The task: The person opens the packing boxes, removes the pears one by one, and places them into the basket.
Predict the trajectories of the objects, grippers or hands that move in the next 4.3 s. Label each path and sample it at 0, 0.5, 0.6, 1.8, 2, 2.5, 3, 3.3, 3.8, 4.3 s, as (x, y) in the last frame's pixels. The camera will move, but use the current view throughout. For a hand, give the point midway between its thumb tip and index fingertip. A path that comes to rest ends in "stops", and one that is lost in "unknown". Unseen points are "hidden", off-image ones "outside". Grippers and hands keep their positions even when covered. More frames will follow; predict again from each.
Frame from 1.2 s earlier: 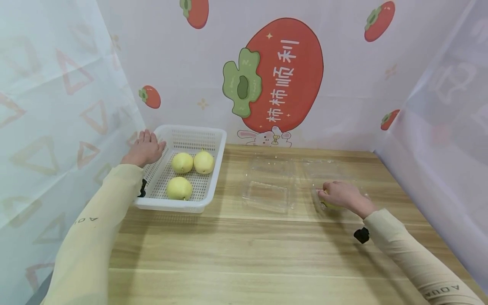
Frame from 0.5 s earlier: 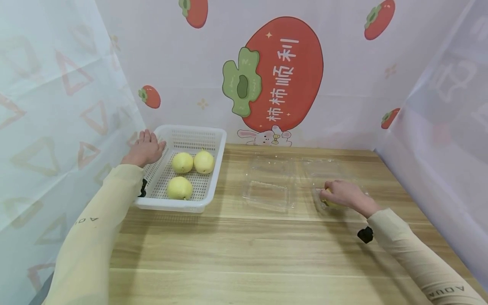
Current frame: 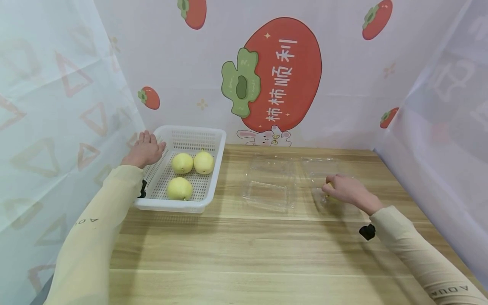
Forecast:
yellow pear: (332, 191) (331, 180) (328, 178) (275, 159) (262, 159) (235, 159) (208, 158) (200, 161) (194, 167) (194, 176)
right hand: (323, 187) (321, 177) (318, 173) (263, 156) (251, 156) (222, 156) (197, 157) (188, 159) (181, 164) (182, 175)

